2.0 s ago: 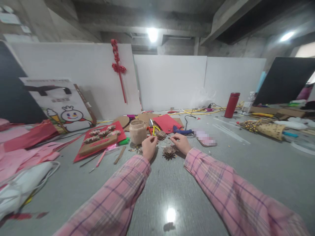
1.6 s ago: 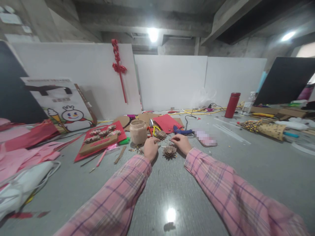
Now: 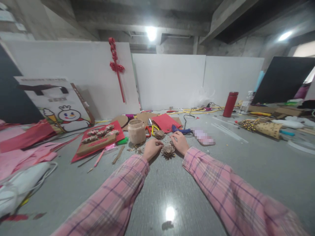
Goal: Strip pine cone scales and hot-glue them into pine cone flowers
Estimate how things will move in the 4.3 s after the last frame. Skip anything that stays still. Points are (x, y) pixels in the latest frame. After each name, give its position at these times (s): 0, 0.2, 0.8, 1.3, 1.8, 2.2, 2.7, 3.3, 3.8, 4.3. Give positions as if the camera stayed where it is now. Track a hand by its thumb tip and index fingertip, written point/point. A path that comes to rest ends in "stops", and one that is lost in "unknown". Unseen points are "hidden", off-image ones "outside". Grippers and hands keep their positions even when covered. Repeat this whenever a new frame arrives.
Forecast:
pine cone flower: (168, 152) (168, 152) (168, 152) (168, 152) (169, 151) (167, 152) (160, 142) (166, 146) stops
small pine cone scale: hidden hidden (165, 140) (165, 140) (173, 137) (176, 136) (175, 136) (171, 140) stops
left hand: (163, 145)/(163, 146) (162, 144)/(162, 145) (164, 144)/(167, 143) (164, 142)/(165, 141) (168, 145)/(166, 141) (167, 153)/(167, 147) (161, 145)/(160, 140) (168, 147)/(164, 143) (168, 146)/(165, 142) (166, 147)/(166, 140)
right hand: (171, 137)/(169, 139) (171, 136)/(170, 139) (166, 142)/(165, 142) (166, 141)/(165, 142) (174, 138)/(176, 139) (178, 137)/(177, 137) (177, 139)/(173, 138) (172, 141)/(171, 140) stops

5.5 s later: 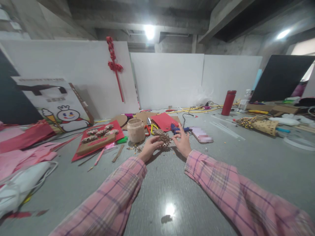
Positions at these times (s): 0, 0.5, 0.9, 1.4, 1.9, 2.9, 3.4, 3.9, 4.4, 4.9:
blue hot glue gun: (178, 129) (178, 129) (178, 129) (178, 129) (178, 129) (178, 129) (178, 129) (178, 129) (174, 127) (174, 121)
small pine cone scale: (173, 137) (172, 137) (173, 137) (172, 139) (172, 139) (168, 139) (166, 138) (163, 132) hidden hidden
left hand: (163, 142)/(161, 137) (163, 143)/(161, 137) (162, 143)/(161, 137) (163, 143)/(161, 137) (163, 143)/(161, 137) (162, 144)/(162, 144) (165, 143)/(167, 141) (163, 134)/(163, 135) (167, 132)/(168, 131) (166, 132)/(167, 130)

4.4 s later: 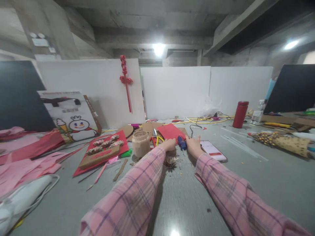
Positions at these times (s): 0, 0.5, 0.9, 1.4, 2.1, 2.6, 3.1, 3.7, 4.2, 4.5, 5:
blue hot glue gun: (182, 142) (183, 135) (188, 122) (192, 135) (192, 139) (192, 140) (191, 142) (189, 143) stops
small pine cone scale: hidden hidden hidden (174, 142) (165, 149) (166, 147) (167, 149) stops
left hand: (174, 147)/(175, 145) (172, 146)/(174, 144) (173, 145)/(174, 144) (173, 144)/(172, 145) (166, 150)/(164, 150) (166, 148)/(165, 147) (166, 149)/(166, 150) (166, 149)/(166, 153) stops
right hand: (189, 142)/(186, 139) (190, 135)/(187, 132) (191, 129)/(190, 124) (193, 142)/(193, 140) (192, 146)/(193, 144) (191, 145)/(192, 144) (185, 148)/(192, 146) (187, 150)/(191, 149) stops

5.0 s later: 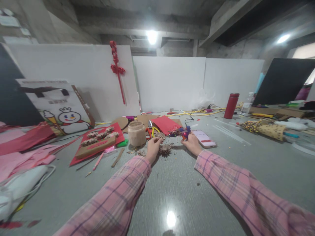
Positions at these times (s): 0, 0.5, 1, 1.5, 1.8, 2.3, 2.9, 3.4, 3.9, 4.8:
right hand: (183, 140)/(184, 136) (183, 140)/(184, 136) (183, 140)/(184, 136) (183, 140)/(184, 137) (183, 140)/(184, 137) (183, 140)/(184, 137) (183, 140)/(184, 136) (182, 140)/(184, 136) (182, 140)/(183, 136) (185, 135)/(190, 132)

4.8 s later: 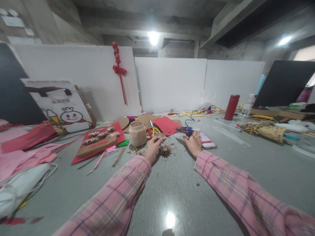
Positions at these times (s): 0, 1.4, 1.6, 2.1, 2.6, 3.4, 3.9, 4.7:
blue hot glue gun: (186, 131) (178, 136) (178, 135) (181, 134) stops
small pine cone scale: (163, 139) (159, 142) (159, 142) (165, 142) (167, 143) (177, 140) (177, 141) (174, 143)
left hand: (164, 139)/(163, 141) (159, 142)/(160, 143) (159, 142)/(160, 144) (165, 144)/(164, 145) (166, 144)/(163, 144) (166, 152)/(165, 148) (165, 150)/(167, 144) (166, 150)/(168, 146)
right hand: (185, 136)/(190, 133) (184, 135)/(180, 136) (185, 135)/(181, 131) (167, 144)/(166, 136) (169, 142)/(168, 137) (178, 140)/(176, 140) (179, 142)/(176, 141) (176, 142)/(174, 143)

